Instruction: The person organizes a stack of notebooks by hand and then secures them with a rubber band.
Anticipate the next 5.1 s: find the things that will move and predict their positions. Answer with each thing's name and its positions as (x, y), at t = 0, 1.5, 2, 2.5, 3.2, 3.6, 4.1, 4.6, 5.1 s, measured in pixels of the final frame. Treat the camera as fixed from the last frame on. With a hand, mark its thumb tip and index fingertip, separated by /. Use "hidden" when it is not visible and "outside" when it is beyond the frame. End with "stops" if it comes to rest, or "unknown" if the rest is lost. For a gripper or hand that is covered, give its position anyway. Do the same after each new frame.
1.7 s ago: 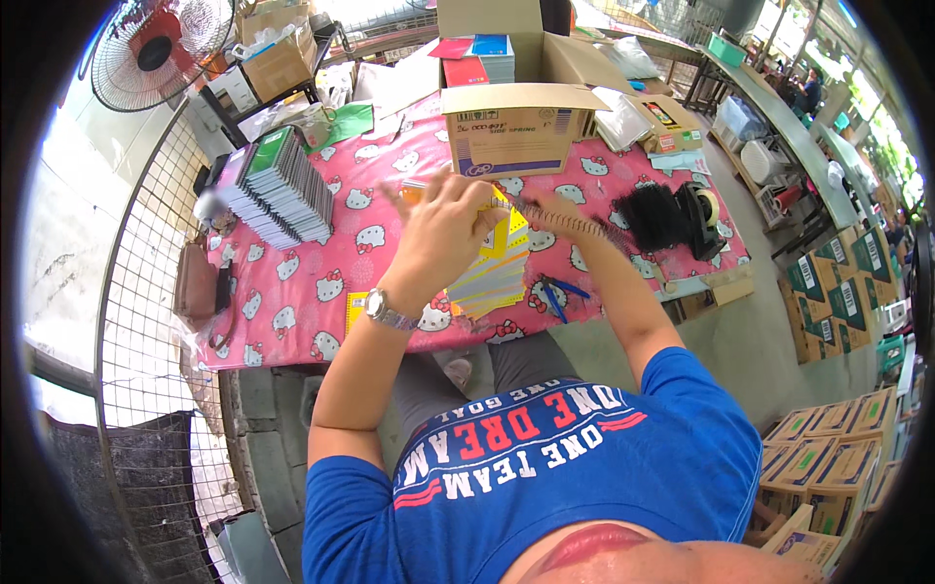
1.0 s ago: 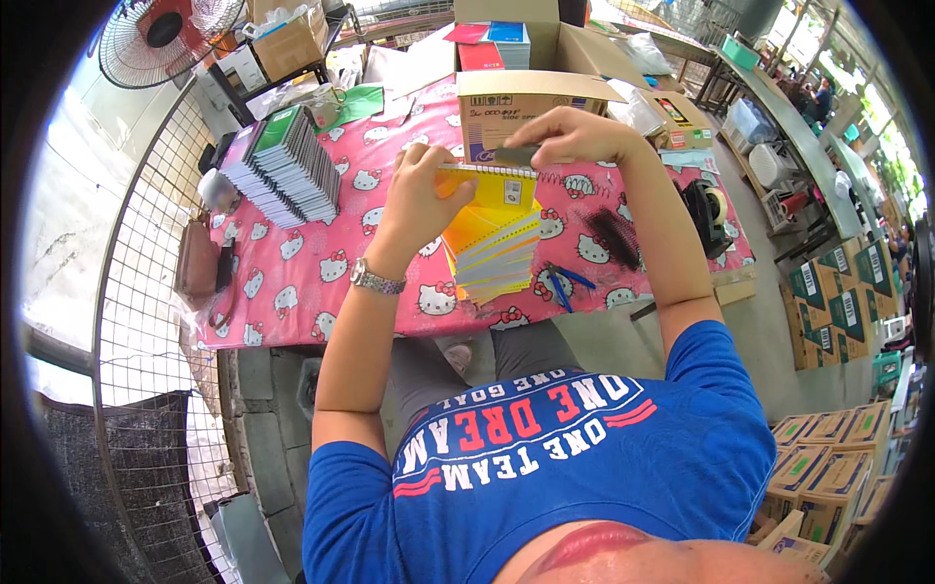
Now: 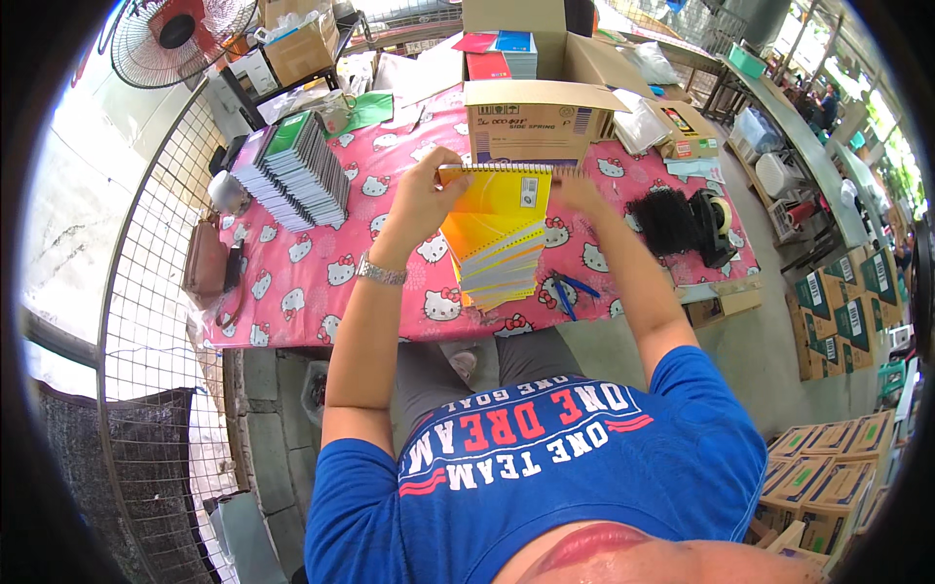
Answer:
blue-handled pliers: (567, 289) (575, 234) (467, 249) (558, 288) (562, 298) stops
yellow notebook: (498, 194) (496, 182) (475, 163) (359, 297) (378, 297) stops
black spiral coil: (510, 168) (496, 163) (479, 157) hidden hidden hidden hidden hidden hidden
black spiral coil: hidden hidden hidden hidden hidden (573, 180) (555, 197) (566, 204) (562, 216)
left hand: (473, 178)/(463, 169) (460, 186)/(455, 176) (445, 203)/(442, 190) (351, 268)/(348, 265) (510, 239)/(511, 220) (477, 194)/(479, 177) (502, 203)/(486, 193) (515, 198)/(512, 177) (516, 200)/(507, 186)
right hand: (541, 199)/(541, 193) (556, 252)/(571, 221) (493, 237)/(480, 228) (562, 291)/(562, 270) (619, 205)/(618, 200) (555, 185)/(544, 166) (536, 196)/(516, 183) (537, 186)/(526, 163) (557, 230)/(559, 217)

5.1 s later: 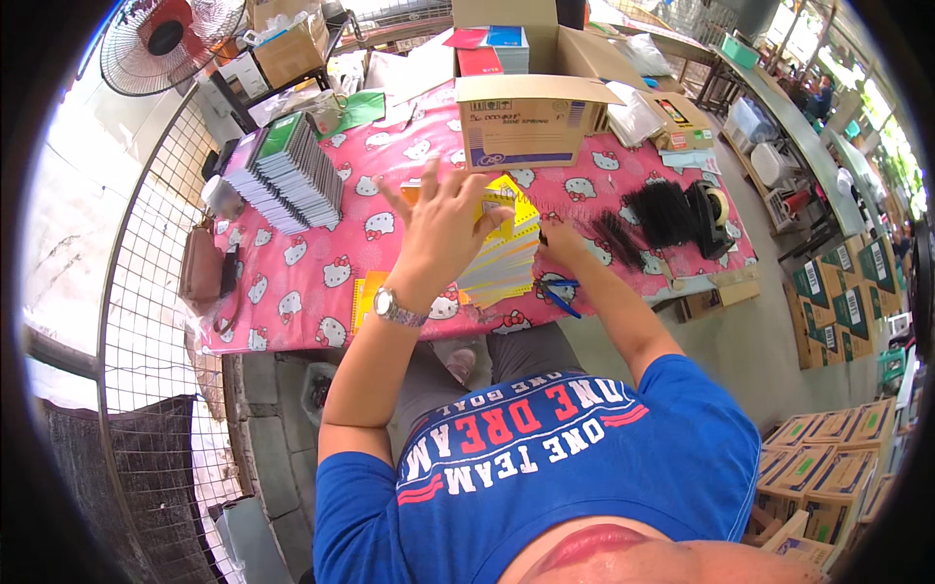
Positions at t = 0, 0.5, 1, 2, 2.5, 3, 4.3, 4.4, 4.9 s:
blue-handled pliers: (555, 293) (555, 293) (555, 293) (564, 287) (468, 225) (569, 235) (548, 291) stops
dark green rubber pad: (544, 235) (532, 170) (506, 157) (549, 244) stops
yellow notebook: (470, 209) (482, 207) (483, 210) (484, 196) (486, 187) (365, 254) (361, 307) stops
yellow notebook: hidden hidden hidden hidden hidden (478, 218) (466, 201) stops
black spiral coil: (548, 213) (537, 194) (507, 186) (493, 166) (484, 168) (345, 250) hidden hidden hidden
left hand: (501, 200)/(492, 186) (490, 204)/(472, 182) (464, 194)/(452, 178) (454, 180)/(447, 172) (445, 200)/(442, 183) (345, 278)/(338, 270) (492, 191)/(487, 178) (492, 192)/(488, 179) (511, 199)/(511, 174)
right hand: (545, 226)/(547, 213) (548, 178)/(512, 168) (523, 175)/(487, 175) (561, 295)/(569, 268) (474, 242)/(474, 194) (550, 249)/(560, 225) (541, 186)/(527, 168) (542, 186)/(527, 169) (542, 190)/(527, 160)

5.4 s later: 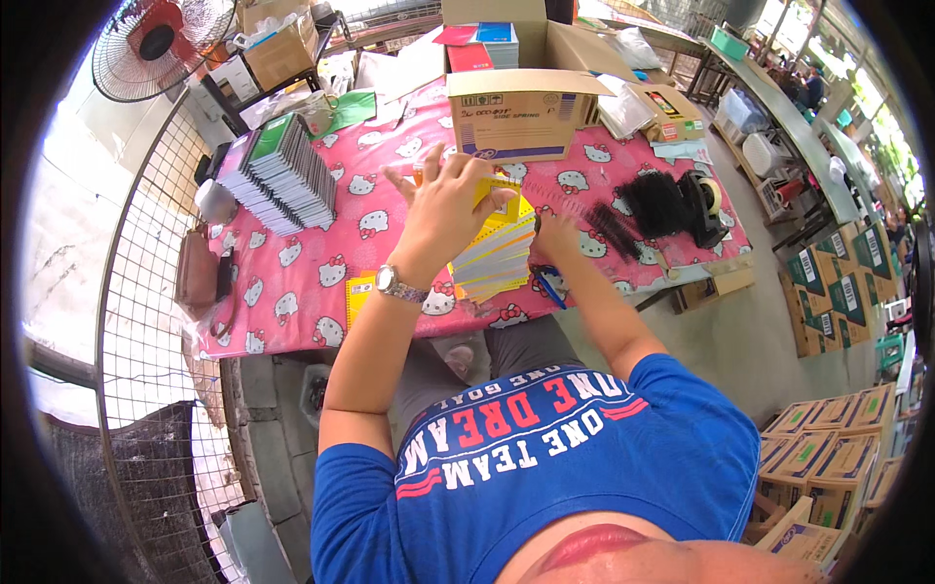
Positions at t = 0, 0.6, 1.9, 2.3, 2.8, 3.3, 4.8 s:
blue-handled pliers: (548, 282) (548, 282) (548, 284) (502, 204) (512, 224) (552, 286) (552, 286)
dark green rubber pad: (538, 226) (527, 168) (546, 232) stops
yellow notebook: (475, 201) (497, 199) (490, 173) (491, 176) (428, 164) (368, 307) (362, 293)
yellow notebook: hidden hidden (478, 221) (478, 221) (478, 221) (478, 221) (479, 195)
black spiral coil: (552, 197) (541, 186) (491, 152) (494, 152) (438, 152) hidden hidden
left hand: (506, 186)/(491, 168) (487, 187)/(471, 167) (455, 175)/(453, 169) (459, 175)/(455, 168) (401, 190)/(396, 174) (369, 274)/(369, 270) (501, 187)/(494, 176)
right hand: (534, 221)/(549, 209) (573, 158)/(516, 144) (549, 297)/(564, 263) (516, 243)/(530, 184) (527, 232)/(519, 190) (569, 250)/(578, 230) (534, 183)/(527, 160)

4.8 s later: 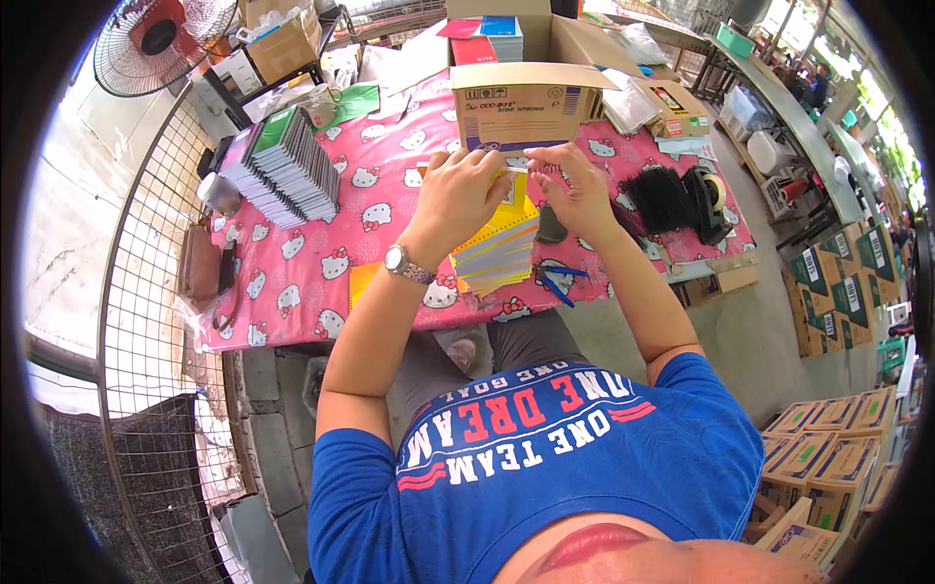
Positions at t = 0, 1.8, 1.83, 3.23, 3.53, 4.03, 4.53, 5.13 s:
blue-handled pliers: (557, 279) (557, 279) (557, 279) (557, 279) (557, 279) (557, 279) (557, 279) (520, 207)
dark green rubber pad: (551, 225) hidden hidden (555, 155) (520, 161) (511, 139) (545, 230) (556, 225)
yellow notebook: (482, 187) (488, 199) (492, 198) (498, 202) (492, 196) (491, 201) (476, 176) (489, 185)
black spiral coil: (557, 177) (559, 204) (562, 205) (545, 195) (518, 182) (509, 182) (480, 150) (496, 152)
left hand: (504, 180)/(497, 169) (493, 200)/(473, 181) (494, 200)/(475, 180) (497, 199)/(474, 170) (483, 188)/(465, 166) (484, 185)/(468, 162) (451, 171)/(448, 165) (462, 175)/(458, 165)
right hand: (538, 176)/(530, 153) (502, 232)/(495, 202) (503, 231)/(497, 200) (566, 147)/(531, 139) (560, 142)/(515, 136) (524, 135)/(485, 131) (536, 243)/(547, 218) (525, 223)/(530, 180)

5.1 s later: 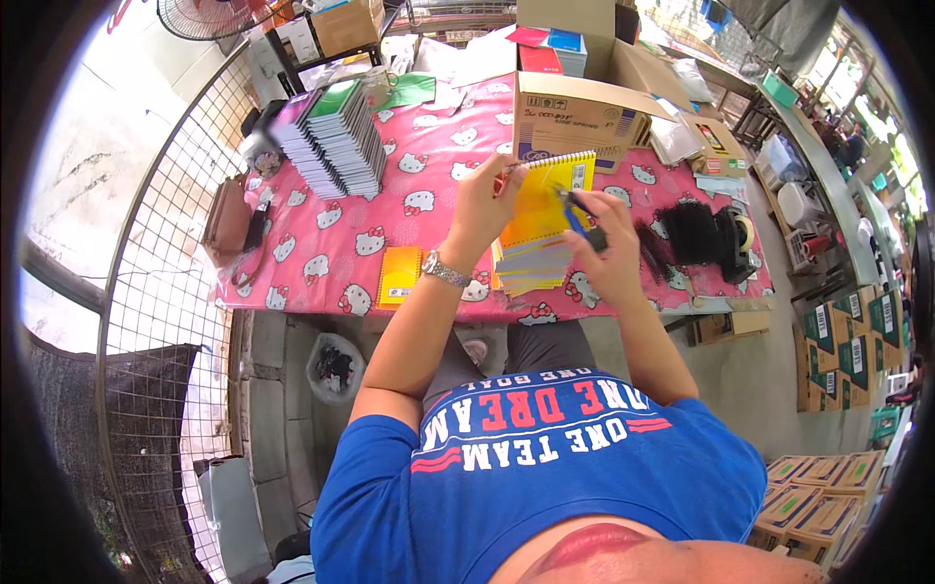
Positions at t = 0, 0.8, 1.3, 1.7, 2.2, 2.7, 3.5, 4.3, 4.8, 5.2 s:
blue-handled pliers: (576, 213) (608, 216) (593, 285) stops
dark green rubber pad: (595, 239) (595, 239) (595, 239) (595, 239) (595, 239) (595, 239) (585, 233) (611, 173) (590, 238) (603, 245)
yellow notebook: (551, 187) (473, 172) (400, 271) stops
yellow notebook: (532, 228) (532, 228) (532, 228) (544, 210) (534, 194) (536, 194) (546, 197) (551, 201) (553, 197) (550, 193)
black spiral coil: (557, 159) (461, 150) hidden hidden hidden hidden hidden hidden hidden hidden
black spiral coil: hidden hidden hidden hidden (608, 192) (613, 194) (624, 205) (604, 202) (609, 192) (584, 180)
left hand: (521, 175)/(519, 165) (431, 186)/(428, 172) (379, 274)/(370, 265) (556, 241)/(565, 226) (558, 191)/(552, 180) (559, 192)/(554, 183) (578, 201)/(576, 189) (567, 207)/(556, 175) (562, 196)/(549, 174) (558, 191)/(548, 167)
right hand: (575, 230)/(587, 190) (599, 225)/(608, 197) (633, 243)/(643, 234) (650, 211)/(644, 202) (594, 191)/(587, 176) (594, 185)/(580, 180) (587, 226)/(597, 209) (602, 179)/(577, 173) (578, 240)/(594, 221) (579, 183)/(590, 176)

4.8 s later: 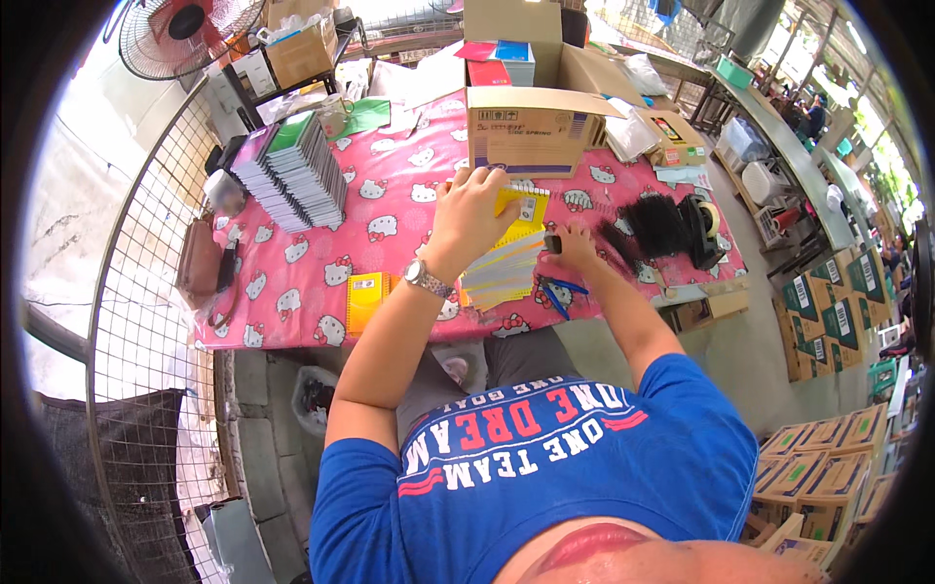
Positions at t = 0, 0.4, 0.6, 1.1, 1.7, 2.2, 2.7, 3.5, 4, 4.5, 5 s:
blue-handled pliers: (558, 292) (558, 292) (558, 292) (558, 292) (558, 292) (558, 292) (558, 292) (553, 295) (505, 223) (549, 224) (554, 303)
dark green rubber pad: (554, 244) (564, 250) (564, 250) (564, 250) (548, 242) (525, 182) (530, 164) (556, 243) stops
yellow notebook: (507, 209) (502, 206) (500, 205) (499, 208) (497, 211) (502, 215) (502, 215) (510, 179) (497, 167) (410, 170) (373, 305)
black spiral coil: (564, 197) (538, 188) (531, 185) (530, 190) (556, 199) (531, 199) (515, 196) (508, 165) (497, 165) hidden hidden
left hand: (517, 207)/(502, 186) (512, 202)/(501, 179) (510, 203)/(499, 179) (509, 203)/(499, 182) (488, 203)/(470, 180) (493, 205)/(477, 186) (492, 204)/(479, 186) (478, 186)/(475, 176) (473, 197)/(471, 176) (396, 197)/(398, 187) (372, 263)/(375, 254)
right hand: (542, 247)/(556, 226) (533, 191)/(544, 183) (533, 195)/(539, 180) (522, 196)/(533, 182) (542, 244)/(553, 220) (550, 190)/(515, 180) (530, 169)/(500, 167) (551, 306)/(564, 278) (520, 248)/(516, 199) (544, 236)/(536, 201) (594, 241)/(602, 234)

